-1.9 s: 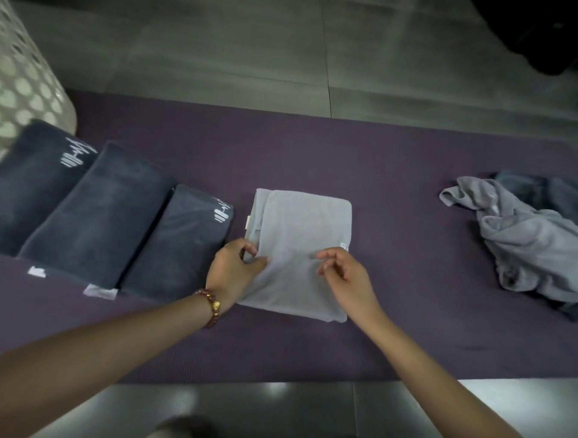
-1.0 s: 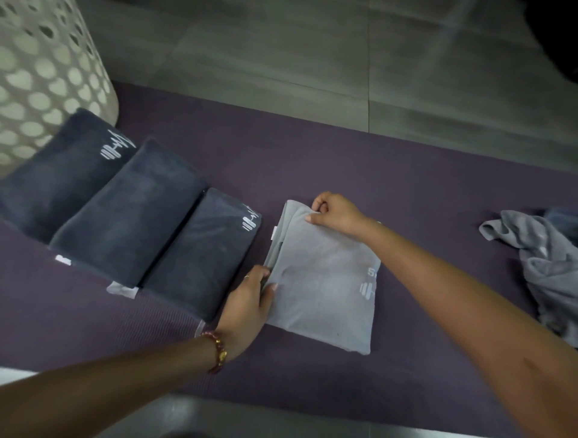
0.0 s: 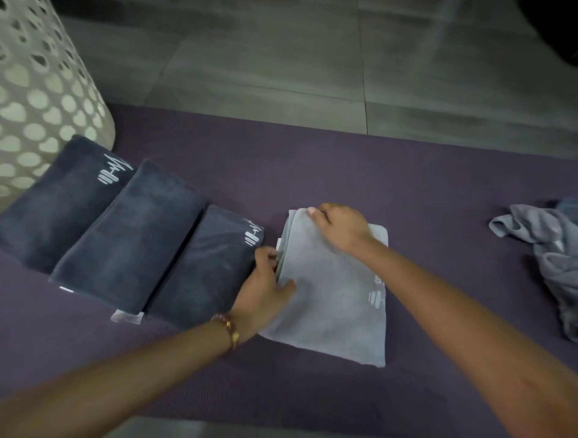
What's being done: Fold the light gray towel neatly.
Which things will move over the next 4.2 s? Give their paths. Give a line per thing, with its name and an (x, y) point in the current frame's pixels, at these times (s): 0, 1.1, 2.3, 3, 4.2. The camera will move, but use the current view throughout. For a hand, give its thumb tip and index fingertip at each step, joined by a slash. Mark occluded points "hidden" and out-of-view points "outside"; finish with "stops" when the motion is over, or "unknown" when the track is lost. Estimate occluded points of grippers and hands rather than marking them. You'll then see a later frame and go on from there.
light gray towel: (331, 287) (331, 284) (331, 284) (334, 284) (347, 315)
left hand: (294, 278)/(280, 253) (327, 262)/(333, 232) (251, 325)/(297, 300) (264, 312)/(298, 292) (299, 343)/(312, 317)
right hand: (314, 207)/(324, 219) (330, 253)/(339, 225) (376, 360)/(359, 335) (378, 328)/(376, 291) (389, 353)/(379, 338)

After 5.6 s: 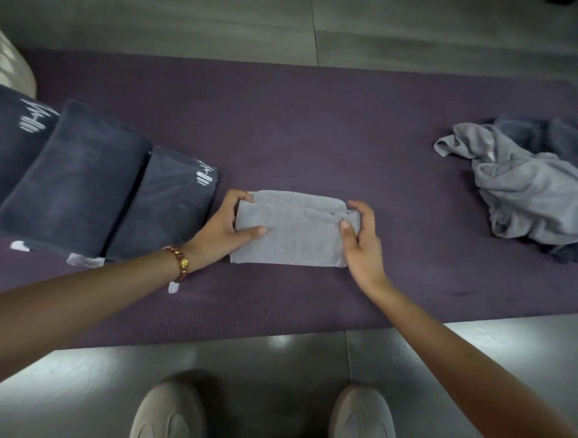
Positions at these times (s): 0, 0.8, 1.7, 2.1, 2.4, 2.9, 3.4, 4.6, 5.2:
light gray towel: (294, 231) (294, 229) (299, 222) (297, 221) (297, 221) (297, 224) (295, 219) (166, 217) (175, 215)
left hand: (269, 228)/(252, 202) (272, 210)/(269, 205) (299, 216)/(304, 185) (297, 214)/(301, 180) (292, 211)/(298, 183) (266, 218)/(258, 185) (263, 224)/(239, 220) (125, 247)/(87, 250) (167, 229)/(147, 189)
right hand: (345, 221)/(347, 206) (338, 220)/(350, 227) (340, 191)/(345, 199) (337, 191)/(335, 175) (299, 218)/(308, 199) (322, 217)/(352, 196) (324, 207)/(316, 202) (150, 155)/(153, 149) (148, 134)/(168, 146)

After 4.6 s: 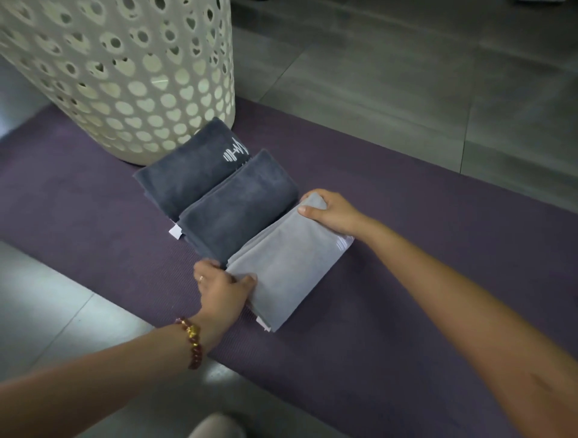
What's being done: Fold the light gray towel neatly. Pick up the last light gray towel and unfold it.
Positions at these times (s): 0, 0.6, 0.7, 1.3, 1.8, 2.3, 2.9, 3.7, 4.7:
light gray towel: (289, 262) (294, 262) (293, 261) (306, 239) stops
left hand: (251, 274)/(224, 263) (289, 274)/(285, 233) (289, 271)/(284, 230) (296, 306)/(304, 251) (473, 318)/(475, 306) (571, 382)/(576, 373) outside unknown
right hand: (300, 208)/(301, 202) (304, 189)/(309, 201) (308, 187)/(311, 201) (319, 249)/(313, 219) outside outside outside unknown

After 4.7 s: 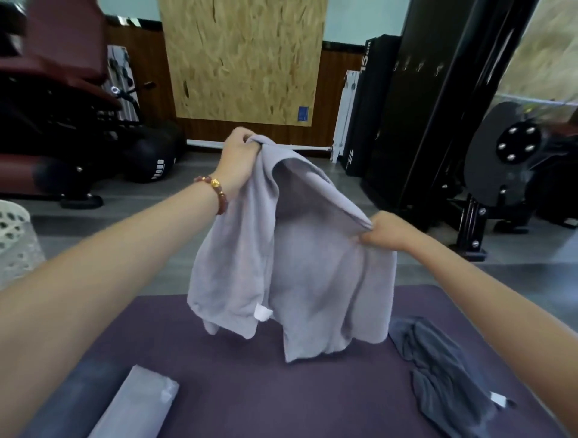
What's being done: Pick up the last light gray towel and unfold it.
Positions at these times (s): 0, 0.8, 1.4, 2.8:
light gray towel: (294, 253) (325, 229) (321, 305) (315, 298)
left hand: (252, 140)/(259, 140) (300, 116)/(319, 102) (327, 173)/(309, 180) (286, 125)/(294, 113)
right hand: (360, 239)/(378, 240) (354, 279)/(358, 272) (339, 204)/(326, 222) (347, 292)/(350, 293)

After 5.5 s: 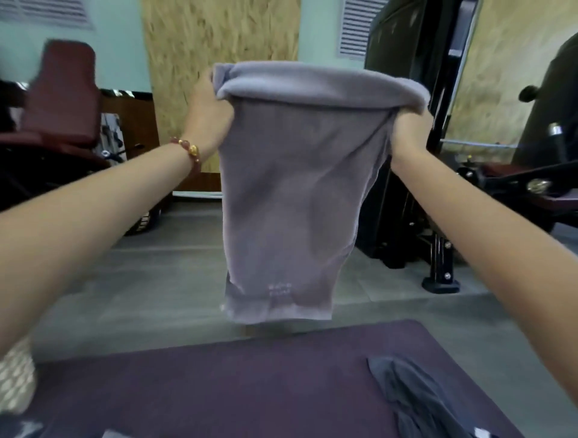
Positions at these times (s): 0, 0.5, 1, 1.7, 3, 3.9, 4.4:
light gray towel: (294, 185) (285, 381) outside outside (284, 427) stops

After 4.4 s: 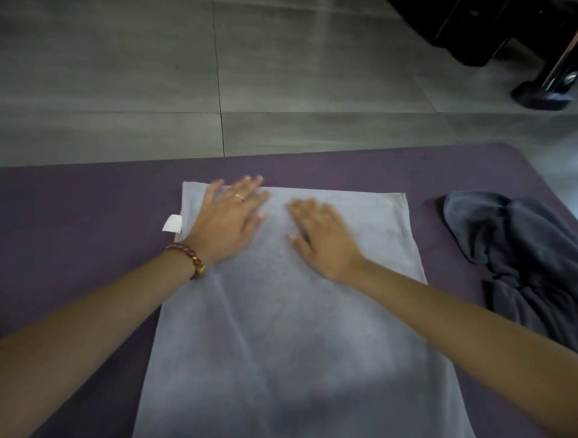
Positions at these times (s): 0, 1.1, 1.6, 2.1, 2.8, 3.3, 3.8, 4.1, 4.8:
light gray towel: (298, 307) (307, 354) (301, 369) (306, 373) (305, 388) (305, 388) (305, 388) (305, 388) (311, 379)
left hand: (259, 211)/(264, 190) (176, 378)/(176, 328) outside outside outside outside outside outside outside
right hand: (294, 233)/(291, 204) (468, 398)/(461, 380) outside outside outside/(495, 436) outside outside outside outside

